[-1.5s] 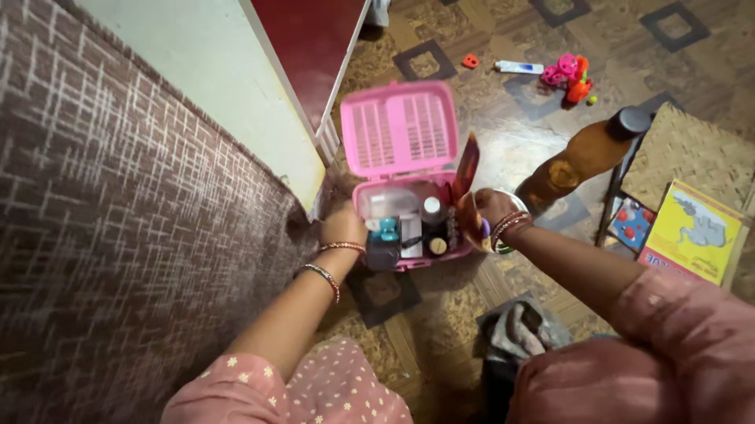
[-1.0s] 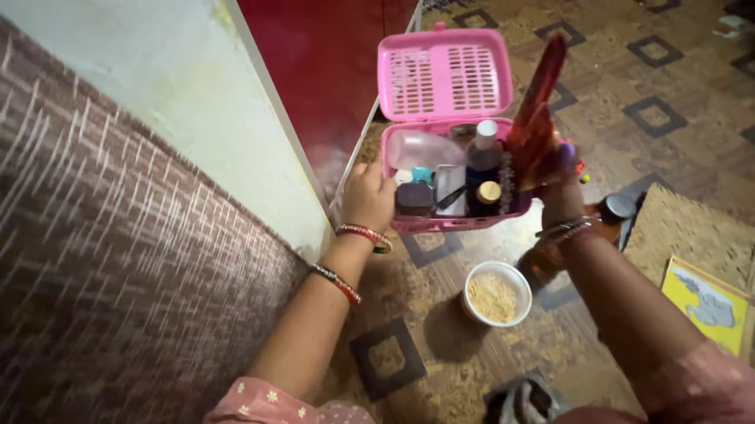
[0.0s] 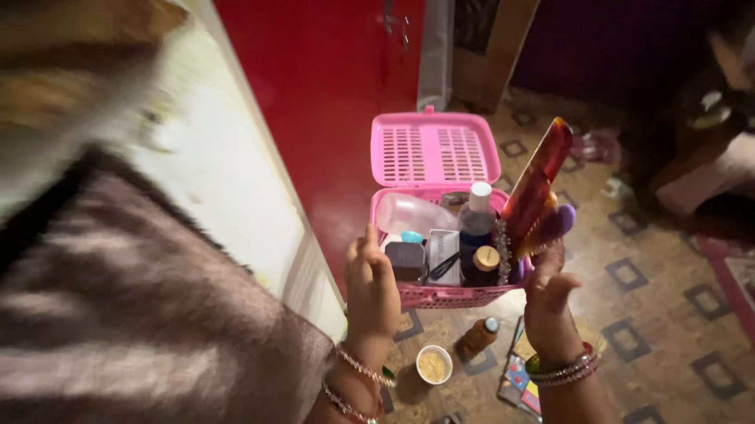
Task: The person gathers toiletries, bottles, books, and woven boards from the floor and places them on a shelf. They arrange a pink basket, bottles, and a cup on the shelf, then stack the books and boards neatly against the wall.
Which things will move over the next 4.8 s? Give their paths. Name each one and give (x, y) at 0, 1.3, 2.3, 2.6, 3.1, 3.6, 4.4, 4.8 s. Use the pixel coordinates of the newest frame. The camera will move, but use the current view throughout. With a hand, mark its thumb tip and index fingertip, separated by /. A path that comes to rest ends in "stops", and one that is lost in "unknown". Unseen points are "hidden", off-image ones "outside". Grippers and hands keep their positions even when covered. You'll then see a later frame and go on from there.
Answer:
purple comb: (554, 226) (554, 226) outside hidden hidden hidden outside outside
yellow wide-tooth comb: (537, 224) hidden hidden hidden hidden hidden outside hidden
long reddish-brown comb: (538, 179) (538, 179) hidden hidden hidden hidden outside outside

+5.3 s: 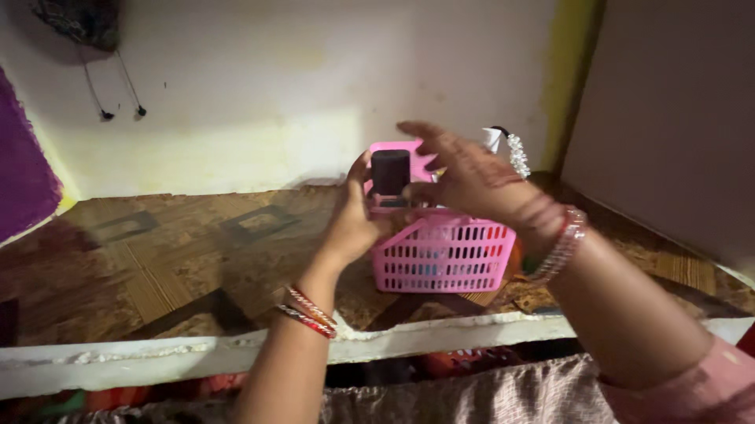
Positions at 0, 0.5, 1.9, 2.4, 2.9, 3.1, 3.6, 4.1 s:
glass perfume bottle with dark cap: (390, 198) (402, 126) (308, 223) stops
clear bottle with blue label and white cap: (491, 144) (491, 144) (474, 173) (461, 79) (293, 202) (261, 227) (260, 247) (260, 247)
left hand: (411, 220)/(369, 152) (391, 206)/(370, 156) (320, 226)/(275, 203) (427, 162)/(384, 104) (325, 199)/(288, 166) (290, 222)/(246, 199) (273, 233)/(205, 213) (411, 179)/(399, 138)
right hand: (405, 171)/(402, 132) (423, 116)/(427, 51) (479, 143)/(494, 134) (471, 28)/(487, 24) (483, 138)/(488, 145) (491, 141)/(479, 150) (519, 104)/(505, 131) (534, 138)/(512, 143)

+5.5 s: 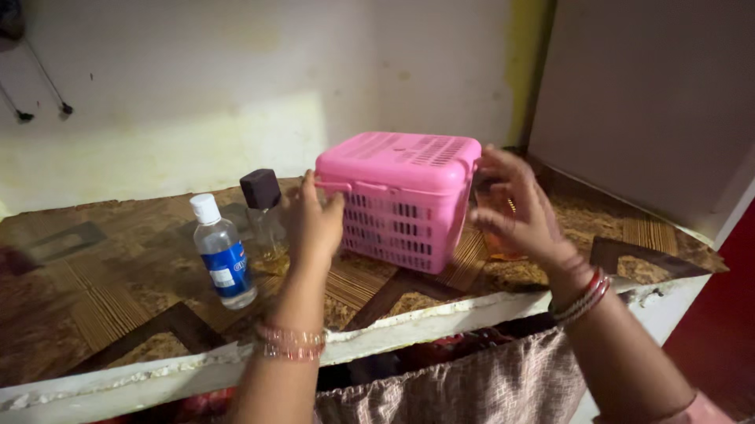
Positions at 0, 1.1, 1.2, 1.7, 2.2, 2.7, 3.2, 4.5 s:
pink lidded plastic basket: (399, 203) (443, 150) (461, 144) (512, 134) (520, 133) (526, 126) stops
yellow wide-tooth comb: (523, 237) (523, 237) (523, 237) (523, 237) (523, 237) (523, 237) (479, 194) (416, 118)
left hand: (339, 189)/(309, 175) (435, 160)/(424, 149) (453, 154)/(439, 143) (507, 140)/(498, 137) (526, 152)/(495, 132) (496, 192)/(472, 184) (463, 222)/(446, 211) (427, 143)/(416, 128)
right hand: (474, 220)/(486, 148) (487, 146)/(487, 120) (497, 137)/(498, 121) (537, 145)/(548, 130) (539, 155)/(545, 138) (562, 179)/(579, 194) (520, 225)/(532, 218) (459, 167)/(452, 160)

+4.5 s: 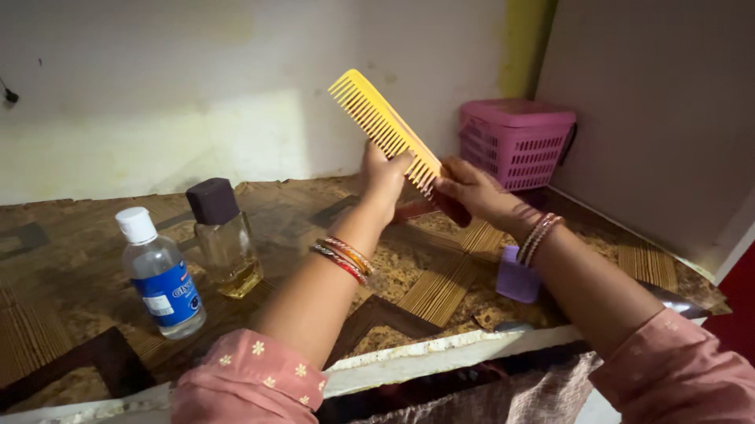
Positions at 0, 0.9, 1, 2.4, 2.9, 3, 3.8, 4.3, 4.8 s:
purple comb: (518, 273) (518, 273) (518, 273) (518, 273) (527, 278) (502, 286) (414, 155) (397, 173) (408, 162)
yellow wide-tooth comb: (387, 132) (399, 180) (396, 184) (399, 174) (399, 170) (400, 171) (392, 171) (405, 172) (405, 172)
long reddish-brown comb: (415, 210) (412, 212) (410, 212) (417, 173) (411, 169) (410, 167) (399, 169) (408, 176) (408, 176)
left hand: (409, 155)/(397, 137) (385, 236)/(377, 228) (380, 233)/(379, 230) (381, 191)/(379, 191) (369, 183)/(355, 179) (370, 181)/(349, 173) (360, 179)/(360, 183) (365, 177)/(367, 181) (384, 154)/(385, 160)
right hand: (442, 183)/(436, 174) (444, 188)/(437, 166) (440, 190)/(435, 173) (484, 217)/(489, 209) (535, 273)/(487, 258) (533, 278)/(497, 261) (441, 159)/(440, 156) (427, 182)/(427, 181) (398, 196)/(391, 184)

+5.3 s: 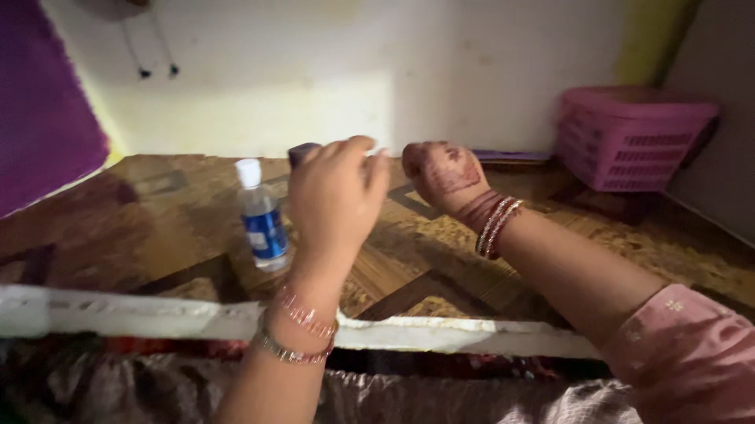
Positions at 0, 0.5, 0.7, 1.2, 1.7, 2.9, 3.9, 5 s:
glass perfume bottle with dark cap: (303, 165) (303, 165) (342, 189) (533, 147) (557, 147) (438, 135) (442, 130) (442, 130)
clear bottle with blue label and white cap: (261, 218) (277, 212) (313, 204) (506, 167) (531, 154) (417, 137) (423, 132) (423, 132)
left hand: (385, 153)/(370, 144) (291, 221)/(276, 199) (328, 212)/(305, 192) (520, 176)/(494, 159) (542, 172)/(522, 155) (431, 157)/(417, 144) (420, 168)/(419, 166) outside
right hand: (411, 161)/(413, 169) (334, 209)/(337, 142) (355, 208)/(353, 179) (525, 170)/(548, 160) (540, 176)/(567, 154) (439, 162)/(464, 149) (448, 164)/(465, 160) outside

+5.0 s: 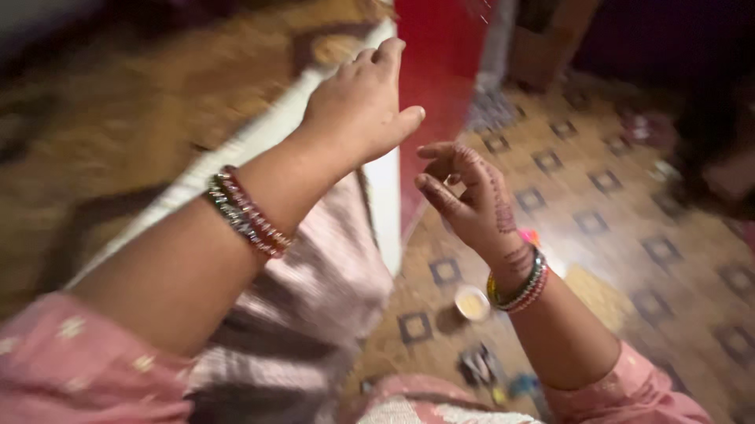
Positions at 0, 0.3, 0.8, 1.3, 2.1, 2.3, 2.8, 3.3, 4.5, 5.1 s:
white plastic cup of yellow snacks: (472, 304) (472, 304) (472, 304) (472, 304) (496, 268) (508, 232) (558, 184) (450, 121) outside outside
left hand: (417, 109)/(392, 34) (493, 254)/(470, 231) (474, 356)/(461, 340) (462, 327)/(452, 315) (469, 297)/(470, 274) (490, 256)/(491, 237) (541, 214)/(519, 156) (463, 179)/(392, 105) (212, 67)/(185, 22) (250, 7)/outside
right hand: (421, 180)/(423, 155) (503, 293)/(502, 278) (510, 374)/(510, 366) (485, 337)/(495, 330) (502, 307)/(511, 281) (510, 263)/(515, 257) (568, 198)/(574, 194) (483, 158)/(507, 66) outside outside

